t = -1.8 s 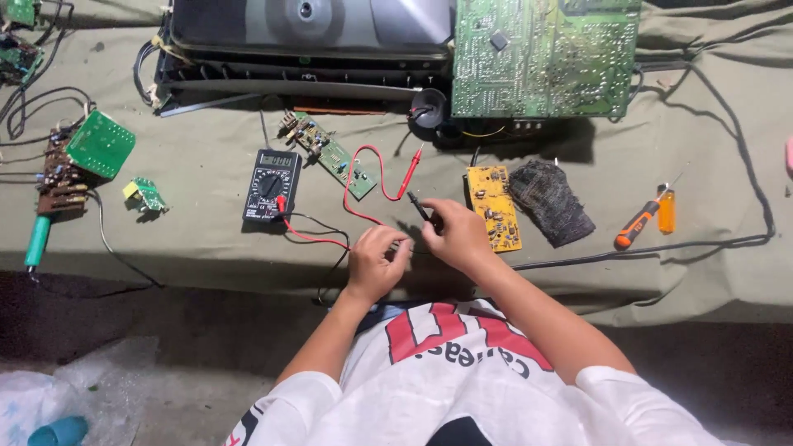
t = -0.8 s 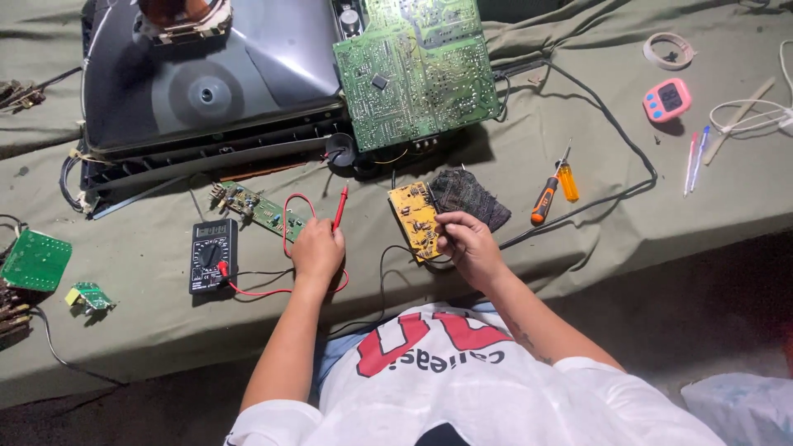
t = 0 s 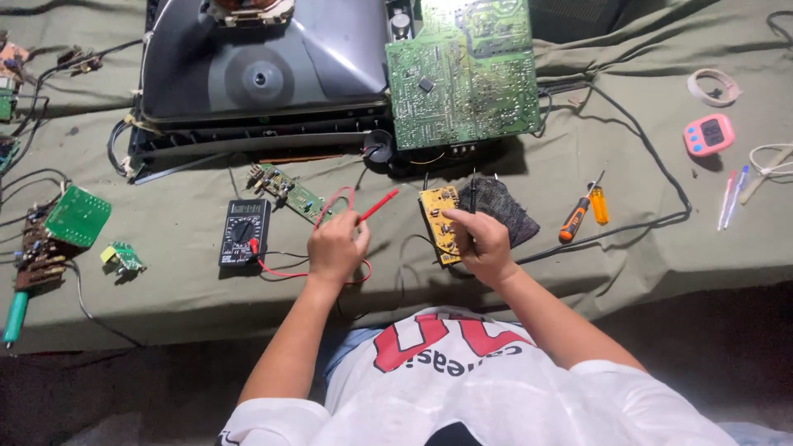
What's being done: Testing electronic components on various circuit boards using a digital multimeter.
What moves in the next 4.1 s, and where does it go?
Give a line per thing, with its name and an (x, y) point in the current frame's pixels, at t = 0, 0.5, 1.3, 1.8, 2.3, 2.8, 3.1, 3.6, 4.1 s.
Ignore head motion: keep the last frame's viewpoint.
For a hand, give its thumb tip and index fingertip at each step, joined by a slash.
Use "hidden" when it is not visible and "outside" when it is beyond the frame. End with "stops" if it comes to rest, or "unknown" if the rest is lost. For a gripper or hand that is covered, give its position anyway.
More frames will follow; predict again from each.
red multimeter probe: (377, 206) (413, 202) (425, 171) (418, 154) (436, 144) stops
black multimeter probe: (472, 202) (454, 173) (468, 144) (476, 147) stops
left hand: (359, 228)/(357, 225) (410, 211)/(409, 205) (445, 162)/(450, 160) (428, 136)/(430, 133) (445, 135)/(444, 133) (447, 135)/(448, 130) (446, 134)/(447, 129) (449, 137)/(447, 135) (449, 134)/(448, 128)
right hand: (452, 226)/(447, 210) (431, 194)/(426, 193) (443, 163)/(444, 166) (465, 142)/(465, 136) (467, 139)/(472, 139) (468, 138)/(471, 143) stops

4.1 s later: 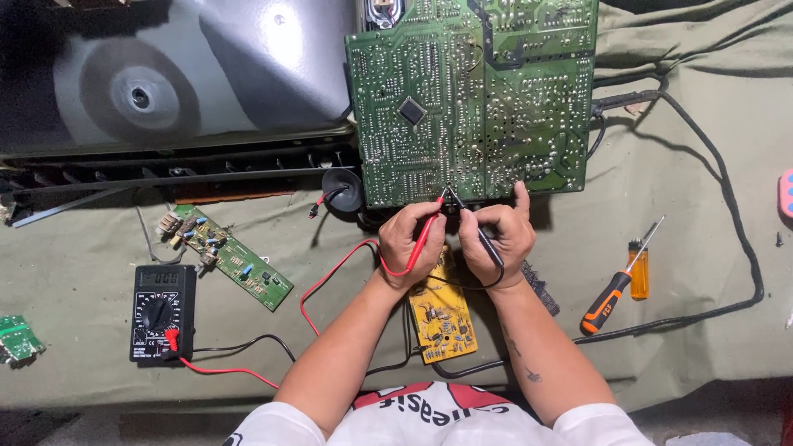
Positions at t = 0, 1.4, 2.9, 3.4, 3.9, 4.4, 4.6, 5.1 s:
black multimeter probe: (480, 232) (484, 235) (477, 223) (477, 220) (475, 217) stops
right hand: (464, 211)/(474, 226) (465, 212)/(475, 222) (459, 208)/(472, 215) (457, 208)/(470, 211) (459, 208)/(469, 208) (460, 207)/(469, 209) (460, 207)/(469, 209) (468, 204)/(476, 204)

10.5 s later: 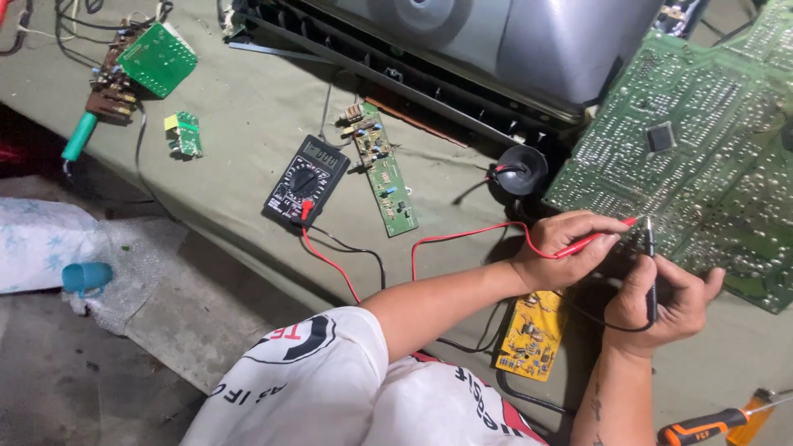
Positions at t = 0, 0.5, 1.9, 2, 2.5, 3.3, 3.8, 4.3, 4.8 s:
black multimeter probe: (650, 273) (657, 282) (661, 287) (661, 285) (661, 284) (658, 282) (658, 282) (659, 281) (663, 286)

